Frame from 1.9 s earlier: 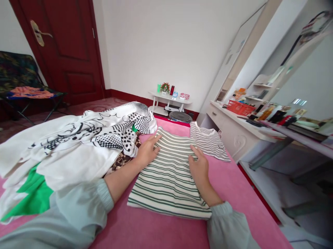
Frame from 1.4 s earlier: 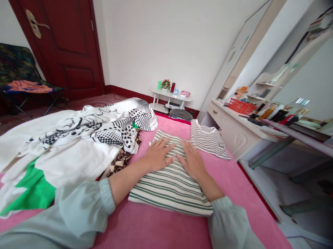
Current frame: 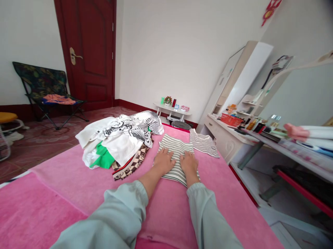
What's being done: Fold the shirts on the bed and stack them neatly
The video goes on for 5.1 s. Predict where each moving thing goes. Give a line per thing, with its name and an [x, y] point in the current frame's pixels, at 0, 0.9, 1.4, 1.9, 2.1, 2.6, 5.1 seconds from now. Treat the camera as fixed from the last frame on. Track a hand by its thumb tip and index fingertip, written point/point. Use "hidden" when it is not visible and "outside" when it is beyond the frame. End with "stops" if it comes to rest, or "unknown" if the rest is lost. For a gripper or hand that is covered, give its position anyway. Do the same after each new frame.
white shirt with green stripes: [176, 159] [174, 160] [173, 159] [173, 160] [174, 160] [175, 160] [176, 152]
left hand: [176, 160]/[174, 153] [165, 144]/[163, 141] [165, 138]/[163, 139] [166, 141]/[165, 141] [164, 142]/[164, 138] [172, 149]/[171, 144] [158, 169]/[160, 158]

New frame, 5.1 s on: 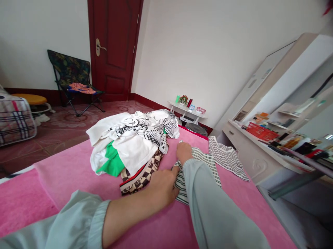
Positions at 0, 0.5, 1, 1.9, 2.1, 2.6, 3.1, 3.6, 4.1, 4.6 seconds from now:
white shirt with green stripes: [200, 169] [198, 155] [203, 184] stops
left hand: [176, 189]/[178, 172] [199, 170]/[205, 172] outside/[245, 228] [176, 183]/[176, 187] [184, 187]/[187, 182] [181, 197]/[177, 179] [193, 195]/[186, 175] [182, 187]/[179, 181] [176, 179]/[174, 174] [197, 181]/[190, 177]

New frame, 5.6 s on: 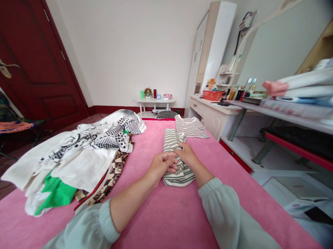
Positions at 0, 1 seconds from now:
white shirt with green stripes: [176, 156] [193, 114]
left hand: [177, 159]/[178, 154] [161, 144]/[161, 140]
right hand: [176, 150]/[174, 150] [195, 109]/[191, 105]

